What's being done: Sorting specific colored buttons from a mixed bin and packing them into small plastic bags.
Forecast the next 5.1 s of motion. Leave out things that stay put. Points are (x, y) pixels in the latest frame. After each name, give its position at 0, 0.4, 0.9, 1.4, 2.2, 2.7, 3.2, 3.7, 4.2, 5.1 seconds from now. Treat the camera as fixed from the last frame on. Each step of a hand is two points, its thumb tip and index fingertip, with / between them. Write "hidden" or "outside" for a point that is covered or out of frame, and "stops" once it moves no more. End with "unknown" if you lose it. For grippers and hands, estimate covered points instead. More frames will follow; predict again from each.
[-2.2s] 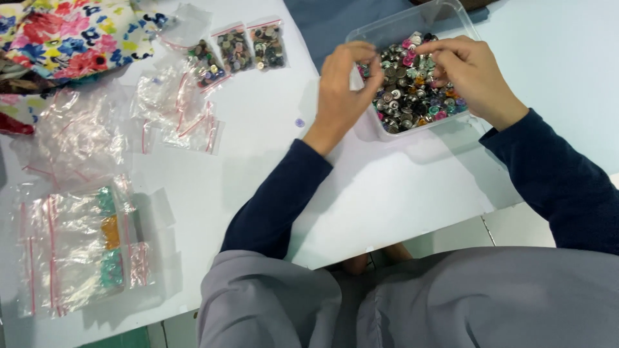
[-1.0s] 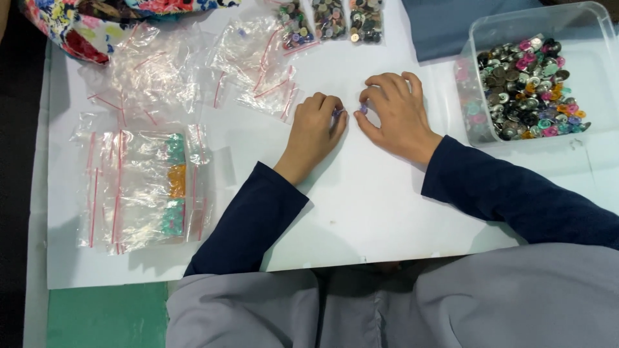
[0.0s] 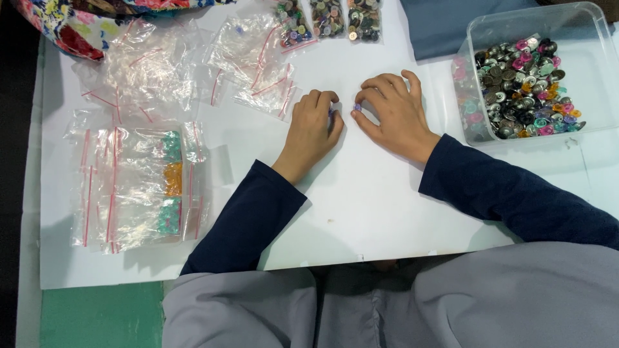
translucent purple button: hidden hidden hidden hidden hidden hidden (567, 67) hidden hidden (531, 75)
left hand: (337, 111)/(336, 101) (340, 112)/(335, 99) (458, 111)/(455, 93) (489, 129)/(495, 106) (482, 99)/(500, 95) (522, 73)/(539, 57) (535, 77)/(552, 32) (539, 79)/(543, 67) (555, 36)/(543, 51) (484, 101)/(491, 98)
right hand: (354, 111)/(359, 102) (362, 116)/(368, 97) (504, 81)/(495, 77) (538, 125)/(519, 113) (517, 135)/(506, 100) (554, 88)/(543, 65) (582, 68)/(552, 41) (577, 69)/(544, 43) (581, 50)/(557, 33) (550, 72)/(534, 68)

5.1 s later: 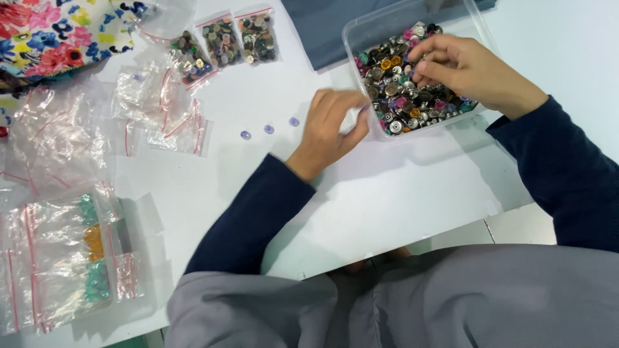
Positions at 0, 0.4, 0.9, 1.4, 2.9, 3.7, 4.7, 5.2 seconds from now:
translucent purple button: (414, 68) (355, 118) (311, 114) (312, 119) hidden (317, 118) (317, 118) hidden
translucent purple button: hidden hidden hidden hidden hidden hidden (406, 52) (263, 132)
translucent purple button: hidden hidden hidden hidden hidden (422, 74) (415, 57) (301, 136)
left hand: (364, 106)/(366, 104) (303, 141)/(300, 138) (300, 137)/(302, 123) (298, 138)/(304, 121) (346, 120)/(339, 103) (389, 89)/(395, 78) (407, 59)/(416, 43) (258, 141)/(263, 135)
right hand: (419, 65)/(409, 63) (356, 126)/(354, 116) (309, 134)/(307, 125) (312, 125)/(303, 111) (346, 135)/(338, 91) (417, 88)/(408, 66) (415, 59)/(402, 52) (303, 146)/(295, 135)

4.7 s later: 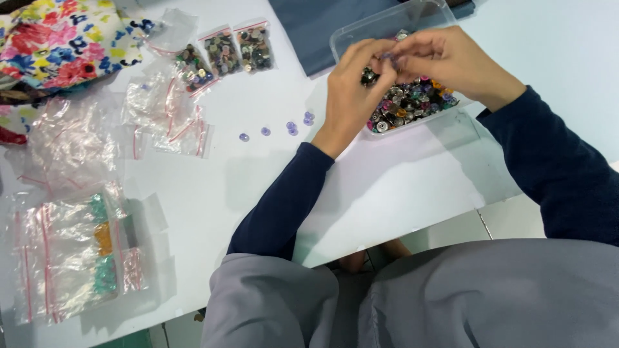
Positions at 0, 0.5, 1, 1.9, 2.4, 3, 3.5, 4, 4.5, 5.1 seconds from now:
translucent purple button: (386, 57) (259, 135) (242, 136) stops
translucent purple button: (395, 62) (293, 137) (263, 130) (267, 134) stops
left hand: (387, 64)/(394, 49) (254, 145)/(258, 139) (244, 148)/(243, 144) (247, 150)/(248, 141) (247, 151)/(248, 138) (247, 150)/(249, 136) (248, 152)/(245, 133) (247, 151)/(245, 133) (265, 154)/(259, 136) (399, 114)/(393, 77)
right hand: (394, 63)/(383, 58) (294, 147)/(286, 137) (270, 144)/(264, 139) (268, 140)/(261, 133) (283, 140)/(280, 118) (284, 133)/(288, 120) (293, 134)/(292, 119) (291, 132)/(288, 119) (293, 151)/(285, 126) (410, 103)/(400, 34)

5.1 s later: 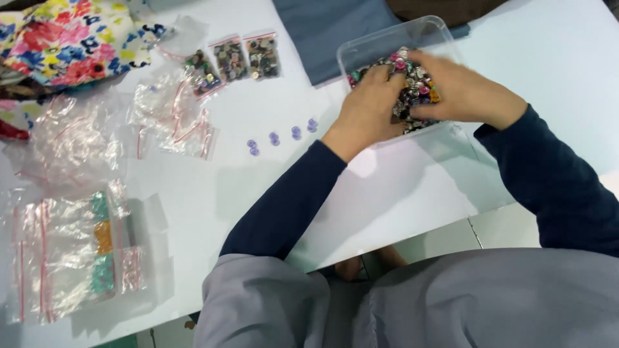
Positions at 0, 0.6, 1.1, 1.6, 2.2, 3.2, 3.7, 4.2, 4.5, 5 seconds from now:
translucent purple button: hidden hidden (420, 91) (416, 86) (395, 74) (396, 73) (395, 74) (396, 70) (355, 82) (233, 149)
translucent purple button: hidden hidden hidden hidden hidden hidden hidden hidden (395, 81) (275, 141)
left hand: (402, 126)/(397, 91) (381, 113)/(388, 92) (382, 72)/(392, 56) (412, 92)/(421, 77) (392, 81)/(395, 71) (391, 80)/(397, 69) (391, 81)/(397, 69) (396, 78)/(398, 68) (357, 87)/(359, 78) (235, 154)/(230, 144)
right hand: (413, 116)/(405, 52) (410, 117)/(404, 95) (420, 71)/(406, 72) (430, 75)/(405, 64) (429, 78)/(407, 63) (417, 87)/(409, 79) (414, 87)/(420, 64) (403, 88)/(408, 91) (397, 81)/(393, 80) (281, 147)/(266, 137)

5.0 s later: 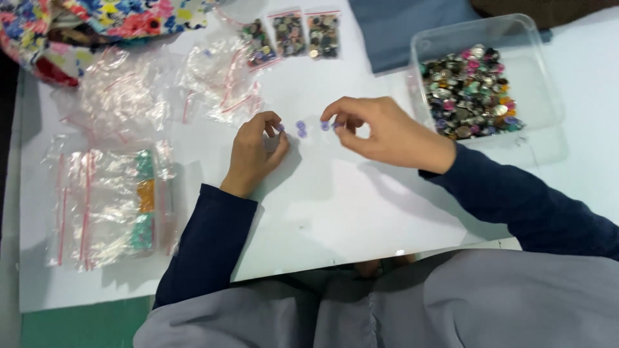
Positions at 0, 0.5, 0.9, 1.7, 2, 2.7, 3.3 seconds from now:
translucent purple button: (336, 126) (282, 133) (279, 130) (280, 129) hidden hidden hidden
small clear zip bag: (235, 104) (235, 104) (235, 104) (240, 108) (274, 109) (281, 145) (283, 152)
left hand: (282, 134)/(280, 122) (277, 141)/(275, 132) (273, 145)/(268, 133) (249, 119)/(242, 123) (280, 133)/(273, 132) (289, 139)/(286, 136) (267, 126)/(278, 123)
right hand: (341, 133)/(326, 121) (280, 136)/(282, 127) (276, 134)/(279, 125) (274, 136)/(278, 122) (288, 145)/(284, 121) (296, 132)/(304, 142) (295, 116)/(297, 125)

